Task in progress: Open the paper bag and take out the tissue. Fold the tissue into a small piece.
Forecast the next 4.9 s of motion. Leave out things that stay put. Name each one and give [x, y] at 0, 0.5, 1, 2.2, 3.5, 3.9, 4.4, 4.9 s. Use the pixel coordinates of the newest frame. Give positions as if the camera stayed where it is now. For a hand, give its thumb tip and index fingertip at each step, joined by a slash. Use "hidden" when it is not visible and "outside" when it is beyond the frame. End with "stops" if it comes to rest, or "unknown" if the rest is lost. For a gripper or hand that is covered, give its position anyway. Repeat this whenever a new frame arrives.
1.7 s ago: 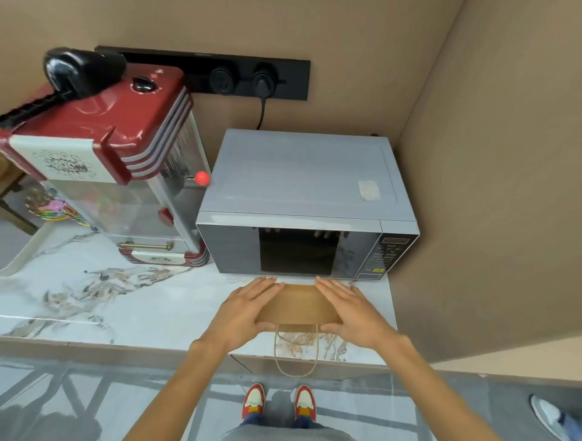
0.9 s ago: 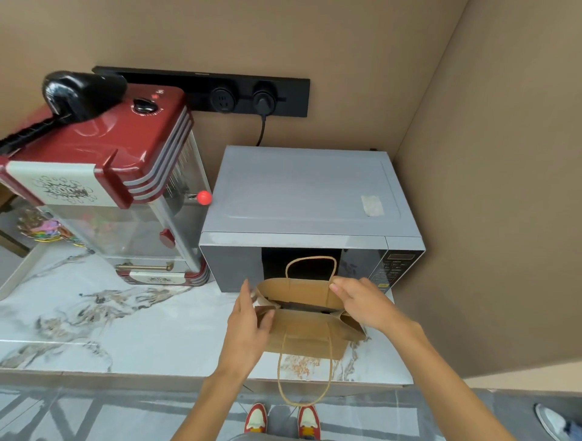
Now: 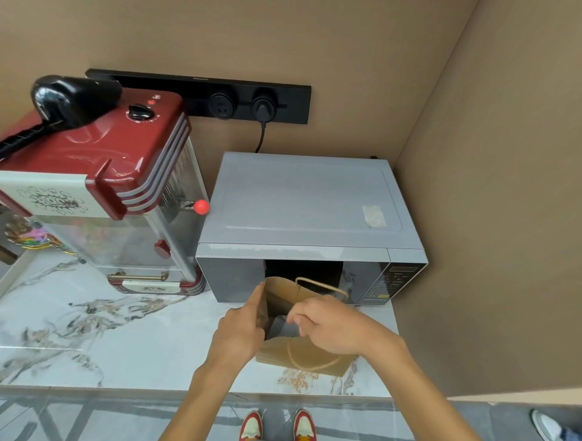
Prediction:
brown paper bag: [303, 332] [314, 330] [325, 327] [321, 322] [317, 326] [345, 278] stops
white tissue: [283, 327] [288, 339] [295, 336] [302, 337] [331, 311] [339, 267] [360, 199] [317, 157]
left hand: [252, 325]/[262, 276] [266, 320]/[259, 287] [249, 323]/[258, 309] [263, 311]/[258, 291] [284, 290]/[268, 282] [302, 237]/[300, 218] [305, 161]/[295, 135] [280, 77]/[288, 81]
right hand: [298, 314]/[288, 325] [308, 357]/[299, 331] [322, 363]/[303, 309] [326, 334]/[332, 326] [336, 287]/[352, 287] [370, 223]/[394, 227] [400, 112]/[444, 120] [425, 82]/[350, 112]

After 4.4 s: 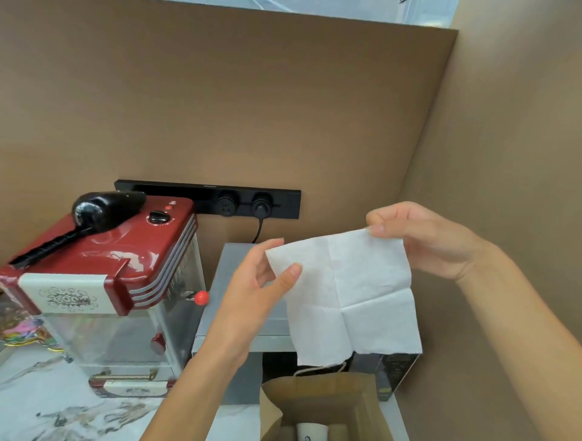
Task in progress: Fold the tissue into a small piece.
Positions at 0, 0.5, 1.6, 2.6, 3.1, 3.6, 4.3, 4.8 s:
white tissue: [346, 298] [308, 265] [317, 259] [320, 242] [323, 240] [314, 258] [328, 248] [329, 236]
left hand: [299, 266]/[290, 244] [279, 208]/[284, 210] [285, 228]/[293, 222] [256, 225]/[275, 218] [266, 219]/[280, 221] [271, 210]/[275, 213] [288, 171]/[326, 196] [323, 217]/[328, 218]
right hand: [368, 231]/[401, 236] [382, 212]/[332, 227] [352, 237]/[336, 233] [382, 230]/[362, 223] [388, 230]/[377, 228] [399, 261]/[378, 229] [346, 225]/[329, 234] [333, 225]/[325, 223]

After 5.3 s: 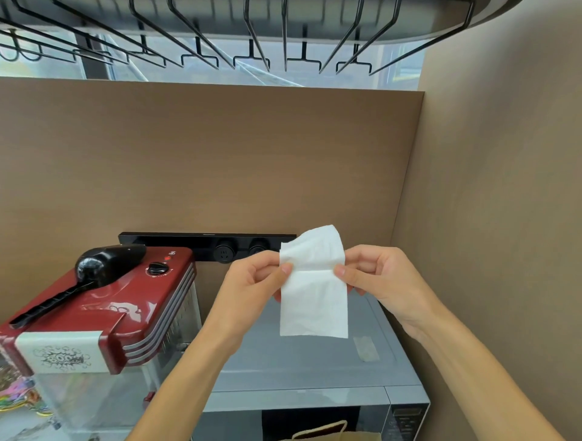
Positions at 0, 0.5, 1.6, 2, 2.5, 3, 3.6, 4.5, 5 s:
white tissue: [314, 284] [313, 293] [310, 290] [310, 296] [299, 283] [302, 276] [306, 271] [327, 276] [327, 293]
left hand: [289, 265]/[300, 268] [282, 267]/[300, 267] [297, 258]/[303, 268] [293, 252]/[303, 269] [269, 241]/[271, 277] [278, 239]/[286, 274] [280, 233]/[291, 263] [328, 233]/[323, 241] [308, 263]/[310, 299]
right hand: [334, 268]/[332, 269] [350, 274]/[339, 273] [325, 261]/[318, 268] [309, 261]/[303, 266] [325, 244]/[315, 252] [316, 239]/[310, 262] [326, 227]/[328, 255] [332, 249]/[351, 282] [338, 265]/[341, 302]

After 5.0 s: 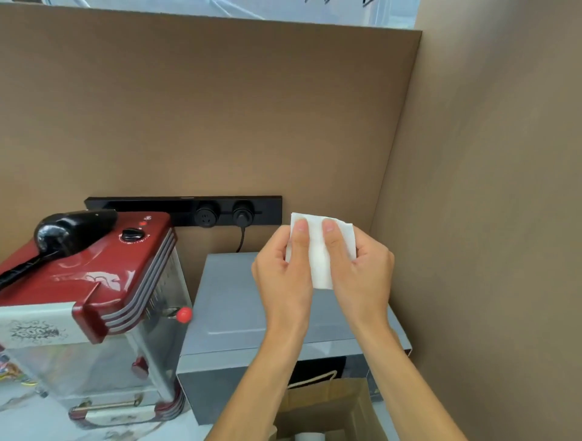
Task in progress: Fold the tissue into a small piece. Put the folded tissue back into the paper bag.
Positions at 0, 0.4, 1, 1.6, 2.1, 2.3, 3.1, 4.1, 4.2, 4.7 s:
brown paper bag: [327, 411] [327, 411] [327, 411] [304, 427] [311, 431] [311, 429] [312, 436] stops
white tissue: [319, 251] [279, 301] [330, 341] [318, 418] [299, 433] [298, 437] outside stops
left hand: [299, 220]/[302, 258] [251, 284]/[262, 318] [253, 339]/[277, 340] [288, 438]/[273, 403] outside/[262, 390] outside/[263, 394] outside/[252, 395] stops
right hand: [331, 221]/[334, 260] [356, 270]/[334, 297] [353, 333]/[342, 332] [325, 409]/[325, 404] [300, 419]/[304, 419] [301, 429]/[300, 426] outside outside outside outside

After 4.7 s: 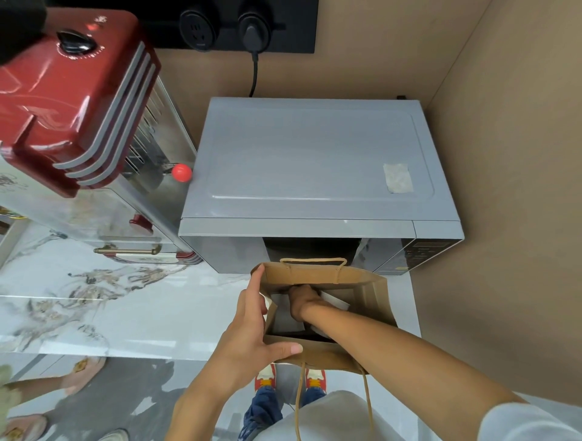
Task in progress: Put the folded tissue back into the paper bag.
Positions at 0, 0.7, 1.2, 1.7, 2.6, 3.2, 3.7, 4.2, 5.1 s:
white and blue paper cup: [331, 307] [315, 313] [313, 314] [313, 314] [308, 311] [316, 306] [311, 309] [320, 309] [322, 308]
left hand: [299, 344]/[264, 266] [301, 346]/[265, 263] [305, 342]/[262, 267] [305, 342]/[262, 264] [309, 337]/[259, 267] stops
right hand: [294, 305]/[293, 300] [324, 305]/[329, 302] [307, 299]/[325, 296] [317, 288]/[331, 300] [323, 312]/[332, 314] [338, 325]/[328, 319] [323, 325]/[329, 322] [340, 306]/[341, 298] [338, 310]/[340, 302]

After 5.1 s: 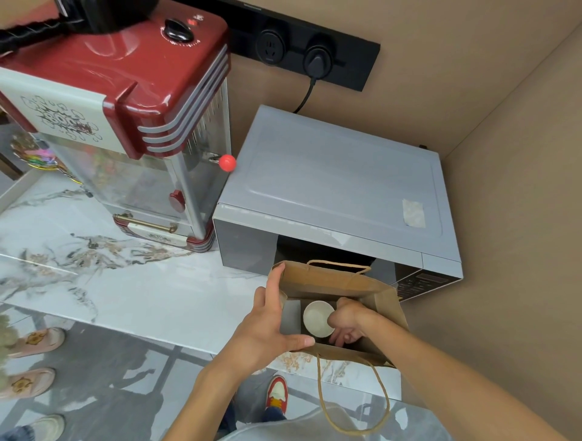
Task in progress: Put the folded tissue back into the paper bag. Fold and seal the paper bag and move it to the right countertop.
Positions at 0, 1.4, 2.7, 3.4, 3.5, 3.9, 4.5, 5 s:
brown paper bag: [336, 314] [346, 315] [318, 325] [319, 337] [318, 337] [314, 332] stops
left hand: [313, 339]/[285, 262] [286, 283]/[291, 265] [264, 269]/[270, 283] [275, 317]/[277, 307] [273, 321]/[279, 308] [278, 312]/[286, 312] [302, 305]/[299, 309] [281, 301]/[292, 300]
right hand: [332, 324]/[333, 318] [434, 292]/[409, 294] [378, 305]/[359, 317] [362, 335]/[360, 323] [361, 335]/[359, 322] [355, 323]/[352, 322] [323, 313]/[318, 326] [347, 319]/[349, 328]

